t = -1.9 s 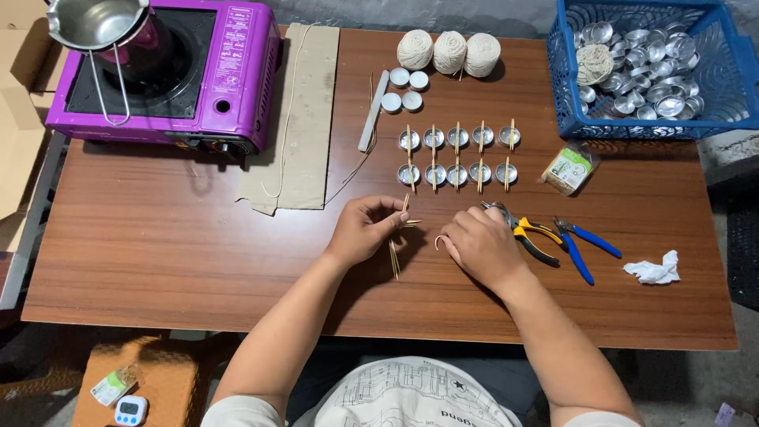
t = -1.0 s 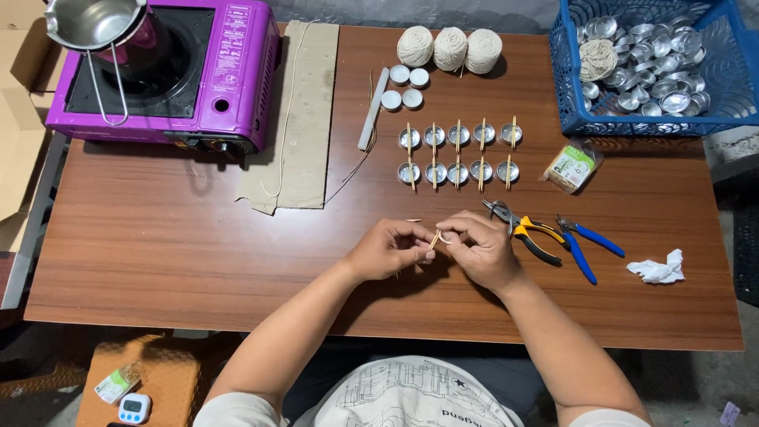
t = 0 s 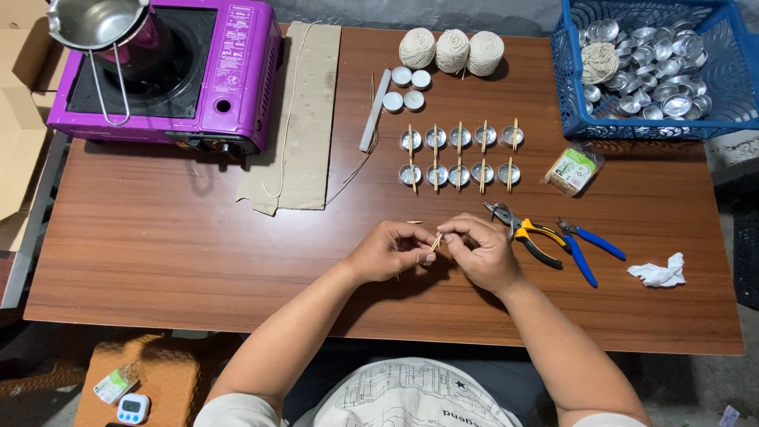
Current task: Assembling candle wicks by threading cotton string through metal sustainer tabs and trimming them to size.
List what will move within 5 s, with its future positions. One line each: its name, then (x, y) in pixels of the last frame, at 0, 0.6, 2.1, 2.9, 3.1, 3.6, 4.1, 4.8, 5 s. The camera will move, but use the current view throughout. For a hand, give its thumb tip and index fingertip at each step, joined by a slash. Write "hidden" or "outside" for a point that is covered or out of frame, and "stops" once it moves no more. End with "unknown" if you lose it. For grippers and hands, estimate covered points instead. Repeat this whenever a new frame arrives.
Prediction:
left hand: (435, 261)/(440, 246) (437, 260)/(441, 246) (433, 254)/(436, 240) (434, 252)/(440, 220) (434, 253)/(438, 221) (435, 254)/(439, 218) (432, 247)/(437, 236) stops
right hand: (445, 232)/(438, 231) (443, 233)/(436, 232) (433, 236)/(430, 230) (435, 244)/(441, 232) (436, 244)/(445, 229) (434, 238)/(439, 229) (436, 233)/(437, 236) (435, 238)/(440, 247) (435, 246)/(440, 255)

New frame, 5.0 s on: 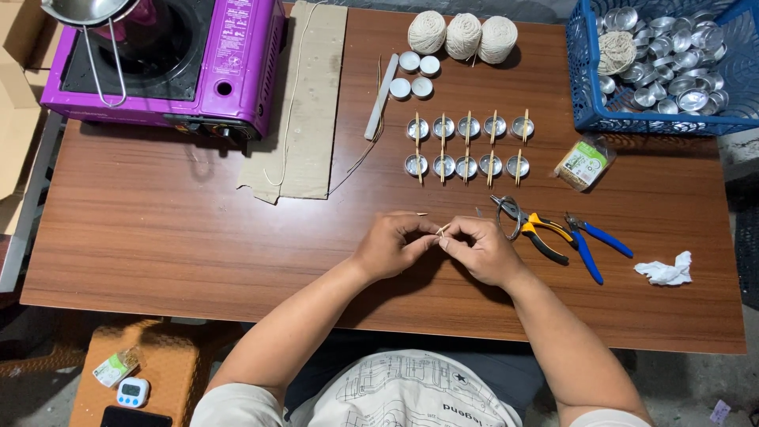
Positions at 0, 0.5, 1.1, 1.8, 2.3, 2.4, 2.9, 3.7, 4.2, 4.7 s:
left hand: (440, 241)/(442, 232) (438, 249)/(433, 207) (437, 251)/(436, 234) (437, 247)/(438, 232) (437, 248)/(430, 232) (438, 250)/(433, 234) (432, 239)/(434, 232) (443, 241)/(447, 241) (441, 236)/(445, 239) (444, 249)/(447, 250)
right hand: (441, 240)/(446, 249) (448, 229)/(433, 222) (443, 239)/(446, 245) (444, 236)/(438, 222) (441, 236)/(437, 233) (440, 235)/(436, 238) (438, 229)/(436, 229) (448, 227)/(443, 230) (445, 234)/(438, 229) (445, 232)/(440, 237)

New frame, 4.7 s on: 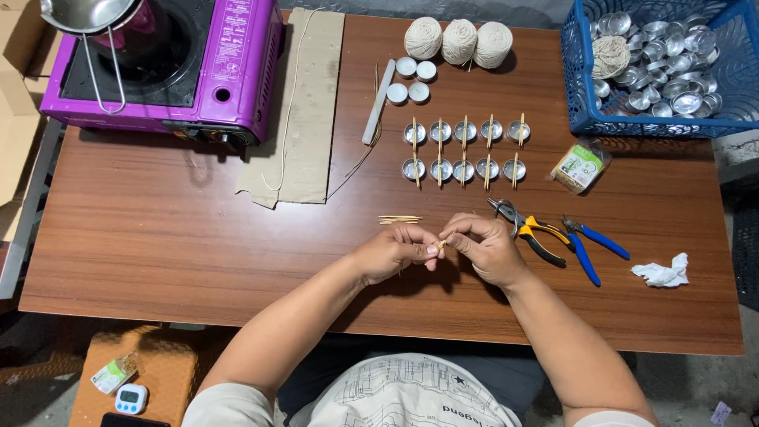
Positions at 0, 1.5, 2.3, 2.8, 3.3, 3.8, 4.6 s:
pair of wooden toothpicks: (441, 244) (441, 236) (442, 238) (442, 239) (440, 227) (441, 229) (443, 233)
short cotton wick: (440, 246) (440, 236) (434, 228) (439, 231) (432, 221) (438, 217) (441, 226)
left hand: (442, 252)/(445, 253) (440, 244)/(442, 243) (429, 248)/(431, 244) (444, 247)/(448, 248) (437, 238)/(440, 235) (435, 241)/(439, 238) (438, 245)/(439, 242)

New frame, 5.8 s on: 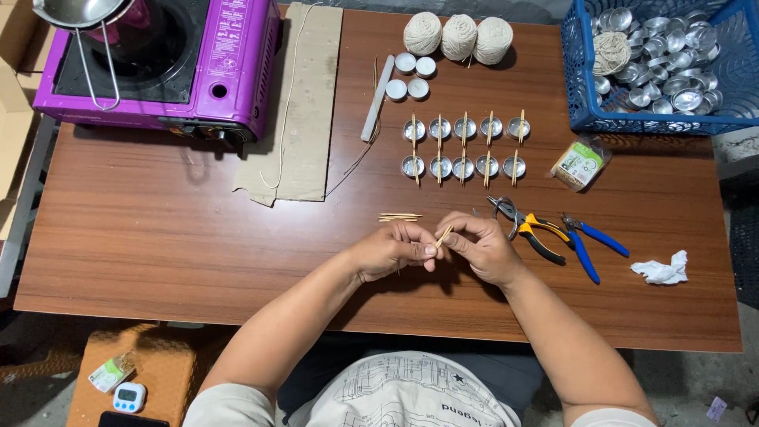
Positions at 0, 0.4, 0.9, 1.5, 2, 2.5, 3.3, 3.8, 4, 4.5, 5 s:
pair of wooden toothpicks: (442, 237) (443, 234) (444, 234) (431, 222) (424, 213) (425, 215) (437, 231) (442, 237) (443, 241) (443, 250) (443, 248)
short cotton wick: (439, 243) (439, 239) (440, 237) (430, 228) (426, 217) (429, 218) (436, 237) (436, 235) (439, 246) (441, 255) (440, 253)
coil of thin metal wire: (508, 215) (508, 215) (508, 215) (507, 219) (507, 223) (502, 229) (451, 242) (452, 244) (451, 250) (451, 263) (450, 263)
left hand: (439, 251)/(442, 253) (443, 245)/(446, 245) (442, 245)/(447, 245) (433, 233)/(434, 232) (423, 221)/(426, 221) (424, 223)/(427, 224) (436, 242)/(437, 242) (437, 246)/(438, 249) (440, 252)/(441, 256) (439, 257)/(439, 260) (440, 259)/(439, 259)
right hand: (442, 233)/(436, 238) (442, 228)/(436, 234) (443, 228)/(436, 234) (481, 204)/(475, 196) (515, 206)/(515, 204) (493, 220)/(494, 216) (457, 231)/(456, 225) (450, 244)/(449, 235) (451, 246)/(448, 218) (443, 251)/(428, 238) (447, 256)/(436, 242)

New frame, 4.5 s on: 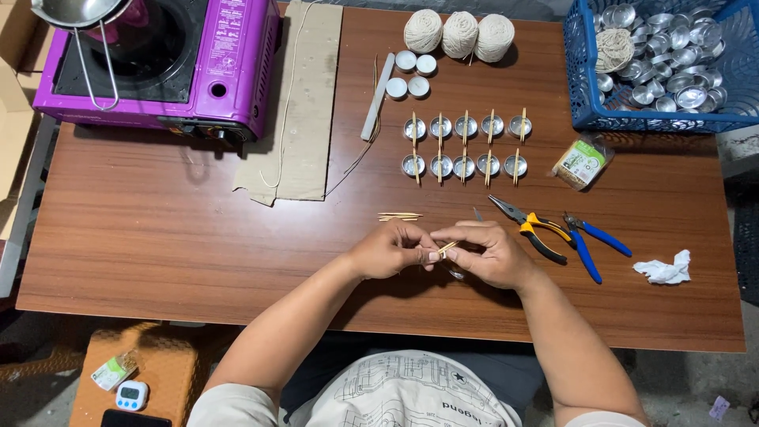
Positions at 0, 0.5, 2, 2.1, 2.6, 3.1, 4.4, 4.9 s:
short cotton wick: (441, 254) (440, 251) (439, 249) (438, 249) (439, 247) (439, 250) (443, 231) (440, 231)
coil of thin metal wire: (452, 262) (451, 262) (444, 244) (443, 242) (439, 236) (435, 236) (459, 220) (457, 222)
left hand: (439, 256)/(440, 259) (440, 257)/(439, 258) (439, 254)/(440, 253) (439, 253)/(438, 253) (436, 250)/(434, 253) (432, 247)/(429, 251) (440, 252)/(437, 230) (441, 258)/(442, 244)
right hand: (443, 250)/(428, 237) (447, 254)/(436, 240) (441, 251)/(435, 249) (440, 248)/(436, 247) (440, 247)/(437, 249) (441, 250)/(441, 253) (457, 228)/(454, 234) (448, 234)/(451, 238)

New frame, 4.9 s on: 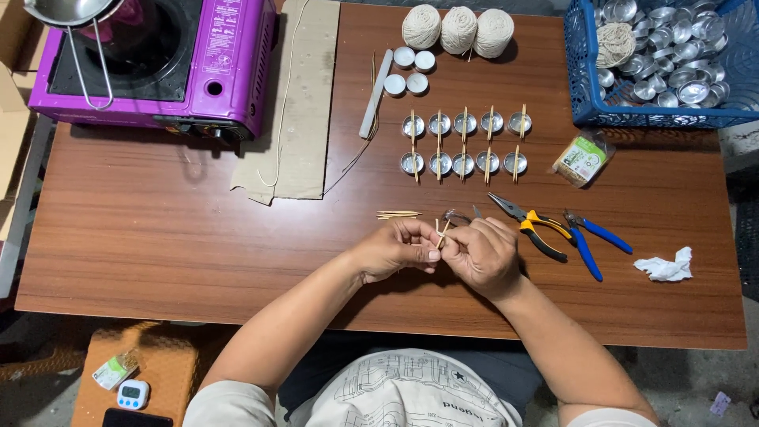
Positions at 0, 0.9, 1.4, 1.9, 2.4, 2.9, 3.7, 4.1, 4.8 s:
pair of wooden toothpicks: (442, 236) (430, 254) (429, 230) (447, 227) (445, 234) (444, 234) (437, 244) (429, 237) (449, 231)
short cotton wick: (439, 230) (425, 252) (429, 235) (441, 222) (434, 230) (432, 236) (424, 244) (426, 238) (445, 223)
coil of thin metal wire: (455, 221) (444, 267) (446, 221) (452, 221) (459, 216) (446, 219) (444, 265) (436, 229) (458, 214)
left hand: (441, 257)/(442, 243) (423, 242)/(420, 243) (425, 231)/(423, 208) (440, 249)/(443, 246) (445, 251)/(444, 243) (439, 244)/(442, 235) (424, 230)/(431, 219) (427, 227)/(429, 219) (448, 254)/(443, 240)
right hand: (447, 233)/(450, 238) (436, 251)/(432, 256) (439, 237)/(437, 237) (452, 225)/(451, 225) (449, 232)/(451, 233) (449, 232)/(450, 236) (433, 249)/(430, 252) (435, 236)/(436, 239) (455, 223)/(454, 224)

